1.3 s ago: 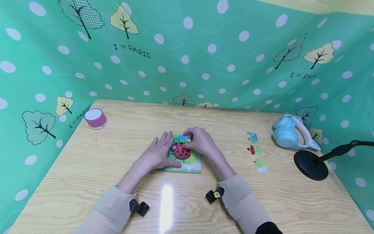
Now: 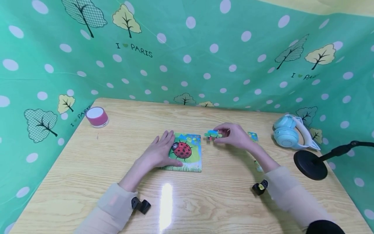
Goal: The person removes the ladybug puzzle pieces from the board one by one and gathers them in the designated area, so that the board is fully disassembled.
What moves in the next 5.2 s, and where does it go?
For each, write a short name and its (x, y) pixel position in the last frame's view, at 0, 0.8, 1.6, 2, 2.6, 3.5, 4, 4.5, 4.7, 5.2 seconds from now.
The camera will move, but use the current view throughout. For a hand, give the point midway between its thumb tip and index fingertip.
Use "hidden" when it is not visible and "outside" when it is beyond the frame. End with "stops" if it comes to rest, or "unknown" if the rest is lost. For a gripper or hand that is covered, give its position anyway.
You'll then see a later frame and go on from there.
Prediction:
blue and green puzzle piece with red tab: (213, 135) (236, 132) stops
right hand: (212, 137) (236, 135) (235, 135) (236, 133) (233, 123) (190, 130) (181, 141) (179, 145) (178, 147) (178, 149)

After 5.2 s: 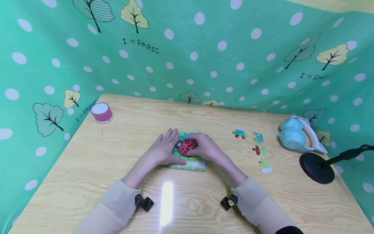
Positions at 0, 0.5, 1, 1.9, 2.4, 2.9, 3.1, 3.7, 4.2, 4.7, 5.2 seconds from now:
red black-spotted puzzle piece: (186, 148) (186, 148) (186, 148) (186, 148) (186, 148) (186, 148) (186, 148) (186, 148) (189, 146) (207, 144) (228, 145)
right hand: (182, 147) (182, 147) (182, 148) (183, 148) (183, 148) (183, 148) (183, 148) (184, 147) (188, 146) (206, 144) (228, 145)

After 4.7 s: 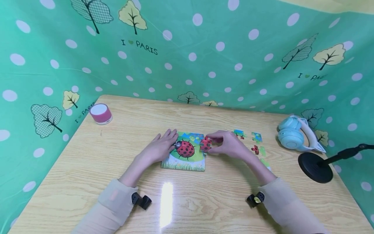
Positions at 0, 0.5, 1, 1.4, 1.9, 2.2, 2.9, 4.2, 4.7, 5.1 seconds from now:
red black-spotted puzzle piece: (206, 144) (227, 145) (240, 147) stops
right hand: (205, 144) (226, 145) (240, 148) (241, 148) (241, 148) (242, 145) (220, 131) (181, 158) (180, 162) (180, 163)

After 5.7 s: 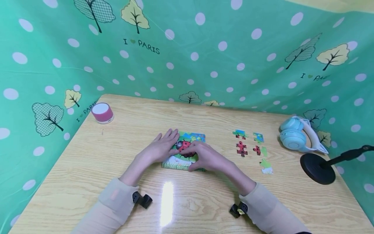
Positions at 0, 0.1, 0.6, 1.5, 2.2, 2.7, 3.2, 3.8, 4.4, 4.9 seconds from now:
pale puzzle piece with grass and ladybug legs: (185, 163) (185, 163) (195, 159) (235, 162) (247, 166) stops
right hand: (181, 163) (181, 163) (191, 159) (233, 164) (245, 168) (242, 162) (220, 133) (192, 123) (180, 123) (177, 129)

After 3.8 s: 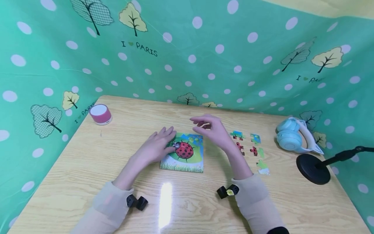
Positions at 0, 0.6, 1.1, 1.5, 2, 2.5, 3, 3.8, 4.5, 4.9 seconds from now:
left hand: (173, 141) (172, 157) unknown
right hand: (190, 124) (177, 124) (175, 130) (174, 138) (173, 142) (173, 141) (173, 140) (173, 141) (173, 140) (176, 137)

